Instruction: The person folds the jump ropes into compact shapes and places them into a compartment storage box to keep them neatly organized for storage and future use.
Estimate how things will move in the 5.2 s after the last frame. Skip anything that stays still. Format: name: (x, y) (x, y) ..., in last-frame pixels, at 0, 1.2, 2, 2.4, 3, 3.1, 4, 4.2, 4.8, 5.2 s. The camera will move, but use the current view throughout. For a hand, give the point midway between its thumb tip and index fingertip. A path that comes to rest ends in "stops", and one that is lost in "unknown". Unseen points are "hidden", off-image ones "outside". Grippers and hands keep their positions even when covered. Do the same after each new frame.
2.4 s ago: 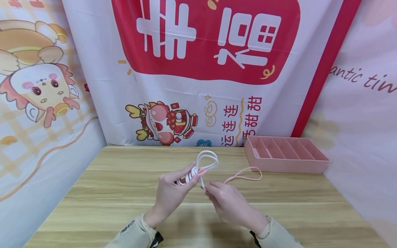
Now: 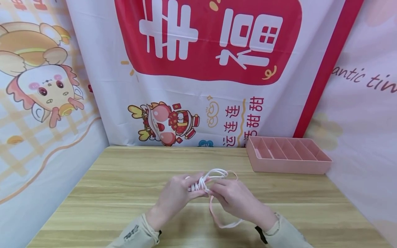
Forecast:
white and pink jump rope: (202, 183) (202, 187) (200, 188) (205, 195) (208, 195) (208, 193) (203, 181) (201, 178) (195, 173) (193, 172)
left hand: (203, 183) (201, 187) (200, 187) (204, 196) (210, 192) (210, 191) (205, 179) (203, 177) (199, 171) (196, 170)
right hand: (206, 192) (207, 189) (208, 182) (213, 179) (213, 179) (213, 179) (210, 182) (208, 183) (209, 187) (212, 183)

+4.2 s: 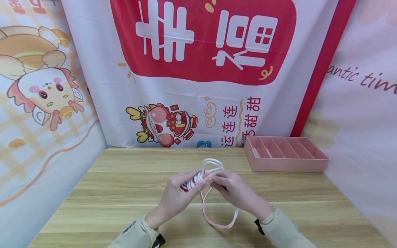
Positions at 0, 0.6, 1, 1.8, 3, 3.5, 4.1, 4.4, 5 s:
white and pink jump rope: (198, 178) (193, 173) (191, 172) (187, 169) (198, 185) (197, 186) (197, 186) (198, 187) (204, 197)
left hand: (201, 177) (196, 171) (194, 170) (190, 167) (200, 185) (199, 186) (198, 185) (199, 187) (205, 196)
right hand: (206, 182) (207, 187) (209, 183) (214, 178) (205, 185) (205, 181) (212, 174) (217, 170) (215, 171)

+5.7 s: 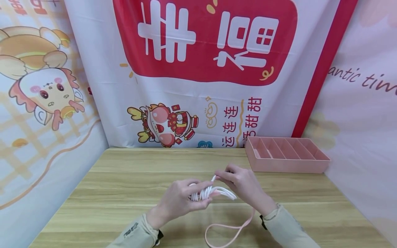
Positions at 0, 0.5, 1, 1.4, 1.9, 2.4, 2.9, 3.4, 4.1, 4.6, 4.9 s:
white and pink jump rope: (207, 193) (204, 188) (202, 183) (200, 180) (197, 178) (193, 173) (187, 169) (188, 170) (195, 177) stops
left hand: (209, 192) (206, 189) (205, 183) (203, 179) (200, 177) (196, 172) (190, 166) (190, 167) (197, 176) stops
right hand: (213, 178) (216, 181) (215, 182) (210, 185) (216, 178) (216, 178) (214, 183) (212, 188) stops

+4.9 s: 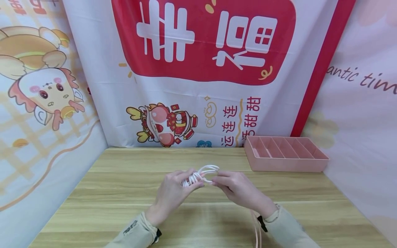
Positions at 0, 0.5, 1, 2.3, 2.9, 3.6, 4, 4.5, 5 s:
white and pink jump rope: (196, 178) (197, 181) (199, 186) (202, 195) stops
left hand: (197, 177) (198, 181) (201, 185) (204, 193) (205, 194) (206, 195) (206, 193) stops
right hand: (209, 184) (204, 190) (202, 192) (211, 180) (212, 178) (213, 178) (212, 178) (211, 179) (210, 181)

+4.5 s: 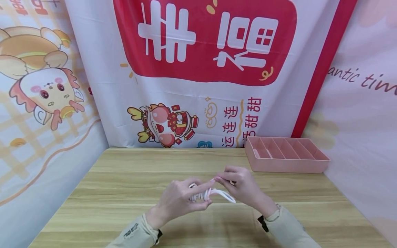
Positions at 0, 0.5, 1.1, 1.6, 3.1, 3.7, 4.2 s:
white and pink jump rope: (205, 194) (205, 193) (203, 191) (203, 190) (195, 176) (198, 182) (199, 184)
left hand: (210, 192) (209, 191) (208, 190) (207, 189) (198, 174) (200, 181) (202, 187)
right hand: (211, 179) (210, 181) (209, 182) (209, 181) (203, 189) stops

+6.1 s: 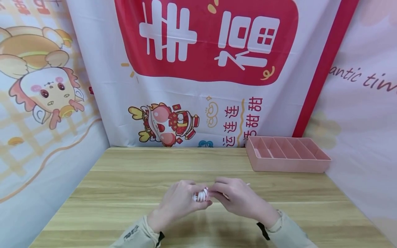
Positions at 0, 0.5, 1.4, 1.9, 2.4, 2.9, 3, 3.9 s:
white and pink jump rope: (203, 195) (207, 201) (209, 195) (206, 188) (198, 178) (198, 178) (198, 178) (193, 172)
left hand: (207, 196) (210, 200) (211, 193) (209, 188) (202, 175) (202, 175) (202, 176) (196, 170)
right hand: (206, 195) (211, 184) (217, 177) (214, 178) (212, 179) (211, 182) (212, 183) (219, 177)

